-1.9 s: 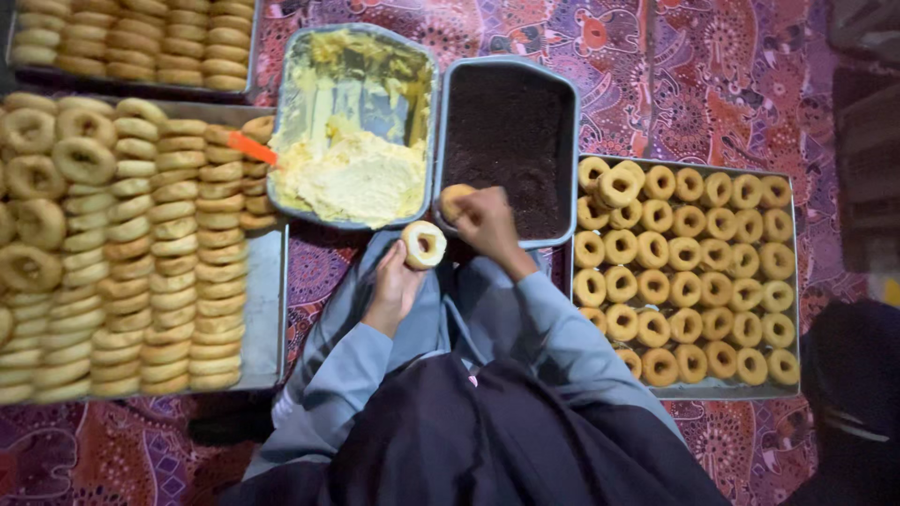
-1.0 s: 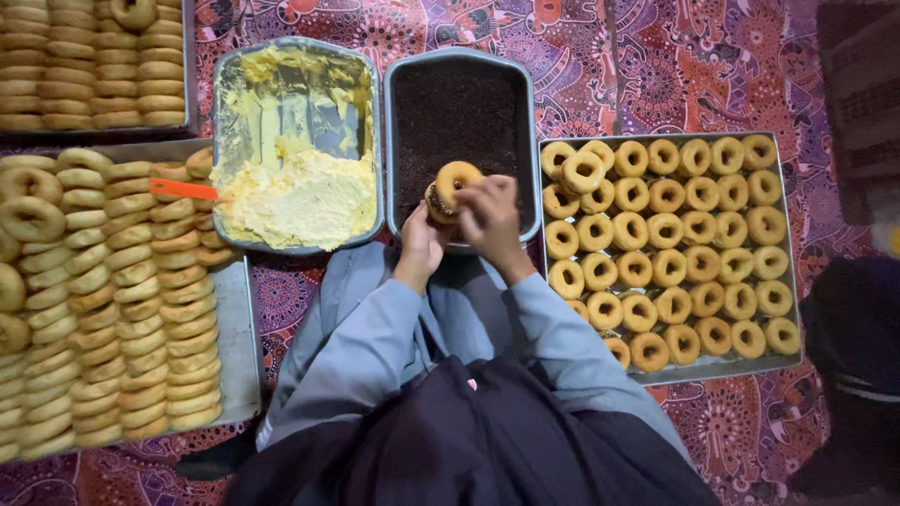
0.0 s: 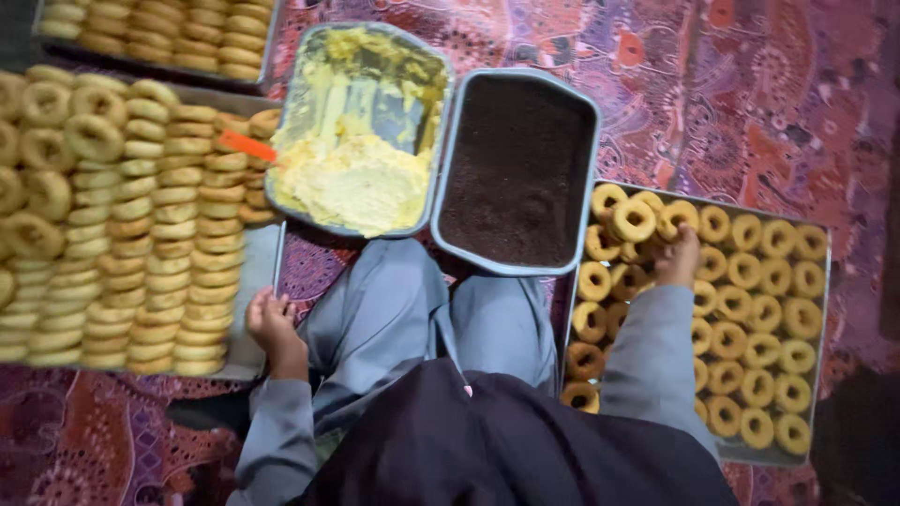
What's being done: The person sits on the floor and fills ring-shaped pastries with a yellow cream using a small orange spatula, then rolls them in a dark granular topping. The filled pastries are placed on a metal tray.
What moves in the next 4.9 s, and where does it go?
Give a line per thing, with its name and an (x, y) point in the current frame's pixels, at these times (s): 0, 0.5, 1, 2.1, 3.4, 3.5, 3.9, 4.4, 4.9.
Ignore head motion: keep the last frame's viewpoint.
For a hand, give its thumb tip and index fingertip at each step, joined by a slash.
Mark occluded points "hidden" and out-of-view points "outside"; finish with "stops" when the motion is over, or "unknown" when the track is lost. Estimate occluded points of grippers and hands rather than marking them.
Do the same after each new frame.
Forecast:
golden ring pastry: hidden hidden (322, 291) (326, 274) (337, 254) (334, 252) (328, 250) (464, 210) (487, 201)
golden ring pastry: hidden hidden (340, 291) (357, 202) (331, 235) (316, 245) (341, 215) (522, 216) (522, 197)
left hand: (273, 296)/(269, 285) (257, 190)/(255, 193) (333, 290)/(307, 281) (291, 274)/(317, 258) (307, 253)/(327, 234) (309, 252)/(328, 233) (298, 255)/(320, 233) (466, 219)/(463, 213) (464, 194)/(481, 191)
right hand: (687, 214)/(679, 209) (585, 209)/(592, 191) (352, 312)/(338, 287) (363, 219)/(351, 203) (323, 261)/(319, 241) (322, 267)/(315, 246) (348, 237)/(341, 221) (519, 225)/(521, 214) (524, 215)/(530, 198)

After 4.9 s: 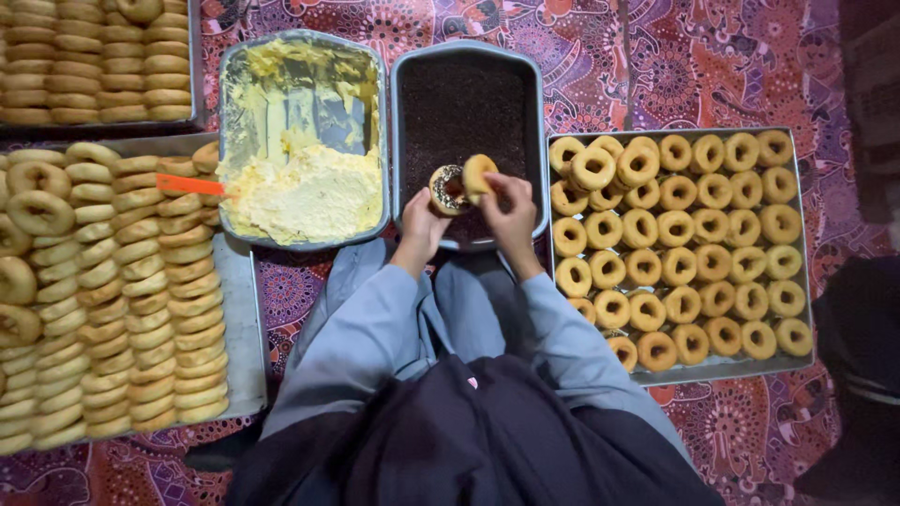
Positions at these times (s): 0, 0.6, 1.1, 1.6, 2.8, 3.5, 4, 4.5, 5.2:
golden ring pastry: (450, 190) (563, 193) hidden hidden hidden hidden hidden hidden hidden
golden ring pastry: (480, 179) (579, 182) (670, 184) (663, 169) stops
golden ring pastry: hidden hidden hidden hidden (311, 325) (289, 288) (288, 269) (285, 274) (294, 274)
golden ring pastry: hidden hidden hidden hidden (329, 279) (285, 249) (275, 234) (291, 219) (294, 229)
left hand: (425, 187)/(442, 180) (456, 199)/(442, 177) (217, 343)/(181, 349) (213, 390)/(164, 387) (279, 334)/(304, 307) (257, 291)/(287, 279) (254, 276)/(280, 255) (250, 284)/(273, 260) (259, 282)/(279, 259)
right hand: (485, 196)/(487, 178) (590, 190)/(577, 188) (685, 179)/(680, 179) (655, 213)/(684, 214) (344, 283)/(333, 255) (292, 271)/(279, 251) (285, 258)/(275, 244) (294, 240)/(282, 224) (303, 248)/(292, 240)

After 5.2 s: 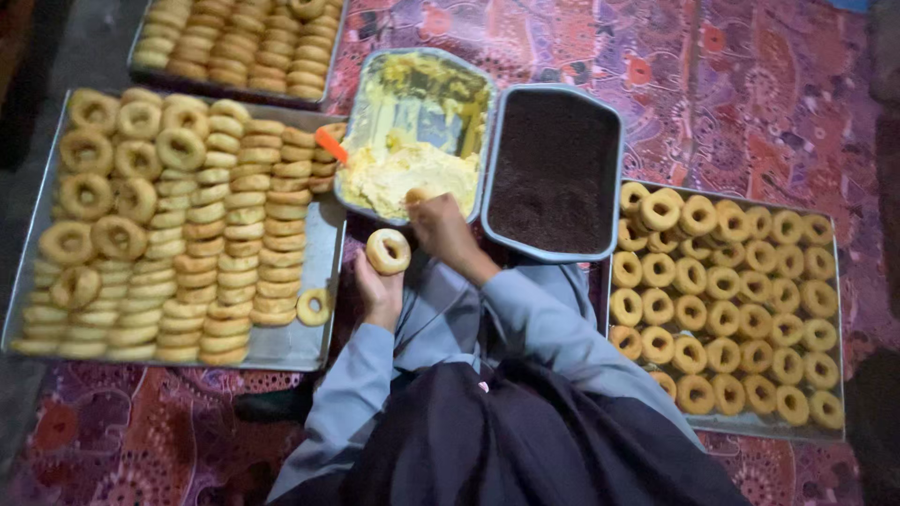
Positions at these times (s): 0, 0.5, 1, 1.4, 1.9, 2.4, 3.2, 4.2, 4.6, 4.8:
golden ring pastry: (388, 252) (379, 267) (377, 270) (383, 261) (402, 253) (405, 260) (418, 270) (439, 261) (508, 237) (534, 209)
golden ring pastry: (418, 202) (424, 203) (425, 205) (427, 215) (465, 260) (452, 261) (440, 261) (476, 257) (550, 230) (558, 214)
left hand: (357, 252)/(378, 236) (349, 267)/(370, 252) (348, 272)/(366, 256) (351, 263)/(373, 244) (363, 250)/(392, 228) (369, 255)/(400, 236) (391, 264)/(422, 241) (416, 257)/(435, 240) (502, 231)/(505, 232) (536, 221)/(527, 206)
right hand: (420, 221)/(414, 211) (433, 218)/(427, 208) (434, 223)/(418, 210) (437, 221)/(428, 203) (499, 257)/(462, 241) (460, 270)/(445, 248) (456, 298)/(455, 263) (482, 284)/(472, 265) (547, 225)/(551, 217) (572, 218)/(570, 208)

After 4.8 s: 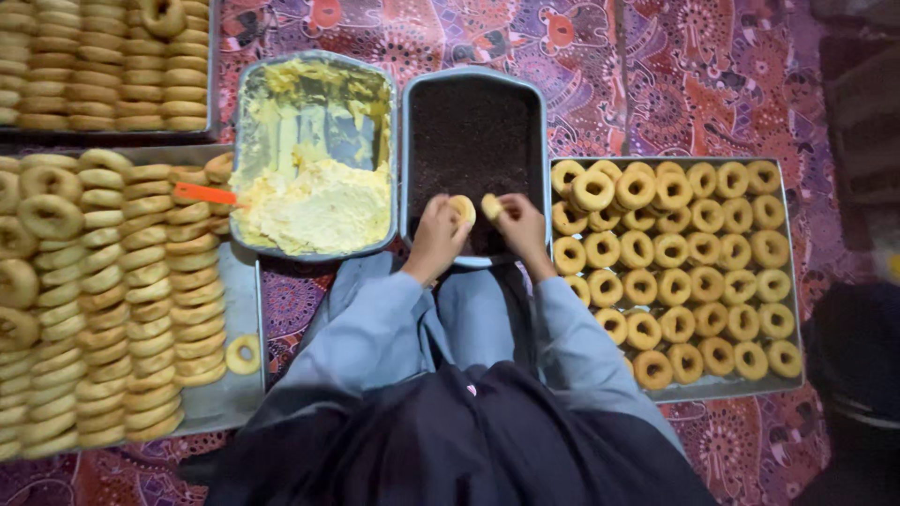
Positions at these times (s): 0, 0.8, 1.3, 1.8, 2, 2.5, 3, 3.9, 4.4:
golden ring pastry: (460, 212) (444, 213) (607, 226) hidden hidden hidden hidden hidden hidden
golden ring pastry: (492, 207) (454, 202) (617, 218) (705, 189) (702, 192) (696, 196) stops
pale yellow ring pastry: (243, 354) (243, 354) (243, 354) (243, 354) (243, 354) (236, 361) (233, 382) (368, 310) (454, 260)
golden ring pastry: hidden hidden hidden hidden hidden hidden hidden (341, 308) (355, 294)
left hand: (464, 225)/(453, 209) (433, 210)/(447, 199) (436, 225)/(436, 210) (220, 353)/(215, 348) (211, 360)/(204, 365) (233, 352)/(224, 374) (231, 371)/(224, 382) (350, 319)/(315, 295) (345, 316)/(320, 283)
right hand: (503, 212)/(501, 201) (466, 219)/(470, 199) (640, 231)/(628, 220) (728, 186)/(723, 183) (721, 185)/(720, 184) (703, 217)/(730, 229) (538, 293)/(546, 281) (396, 296)/(392, 288) (456, 262)/(455, 241)

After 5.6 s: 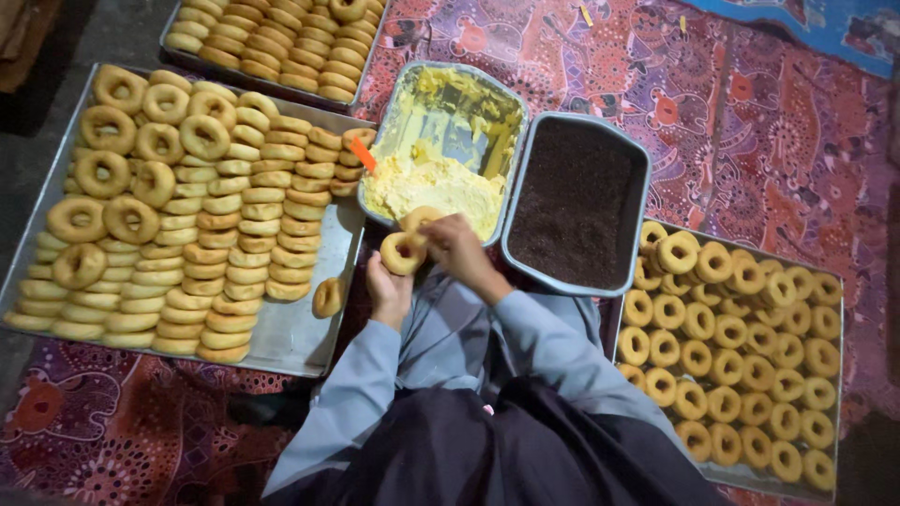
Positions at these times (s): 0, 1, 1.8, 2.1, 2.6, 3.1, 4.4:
pale yellow ring pastry: (423, 225) (416, 227) (476, 243) (582, 235) (594, 240) (587, 219) (615, 251)
golden ring pastry: (402, 253) (400, 250) (446, 255) (522, 237) (550, 225) (551, 228) (561, 224)
left hand: (376, 251)/(397, 237) (370, 252)/(391, 237) (427, 247)/(445, 235) (509, 229)/(522, 229) (546, 221)/(541, 224) (539, 218)/(556, 214) (548, 219)/(557, 220)
right hand: (430, 246)/(422, 229) (423, 252)/(417, 238) (480, 259)/(479, 246) (573, 248)/(575, 239) (614, 250)/(611, 234) (589, 240)/(604, 217) (620, 262)/(628, 250)

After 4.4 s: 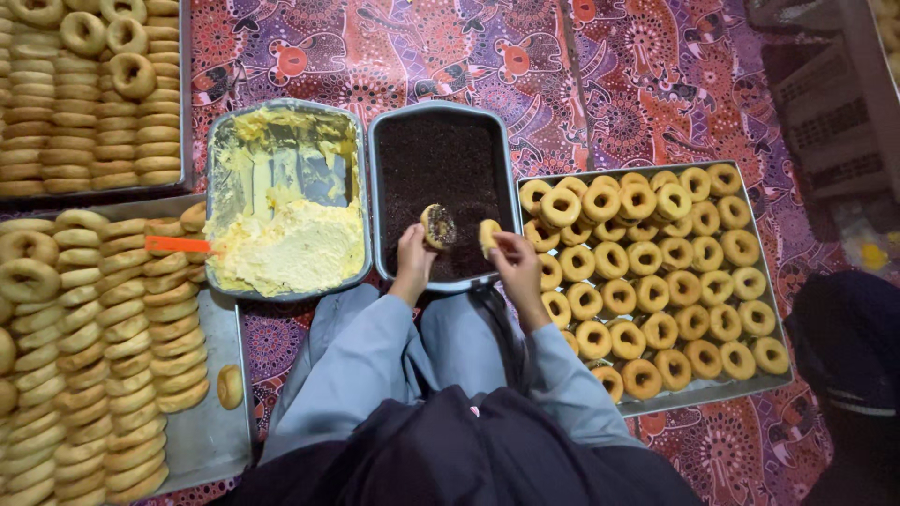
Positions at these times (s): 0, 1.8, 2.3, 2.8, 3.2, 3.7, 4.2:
pale yellow ring pastry: (489, 238) (707, 201) stops
browned ring pastry: (229, 385) (229, 385) (224, 368) (222, 340) stops
golden ring pastry: hidden hidden hidden (184, 384) (188, 397) (333, 362) (331, 386)
golden ring pastry: hidden hidden hidden (164, 398) (165, 426) (387, 363) (341, 382)
right hand: (493, 249)/(496, 235) (705, 226)/(722, 236) (589, 312)/(607, 310) (555, 316)/(569, 310) (532, 334)/(540, 325) (398, 369)/(388, 343) (353, 402)/(350, 378)

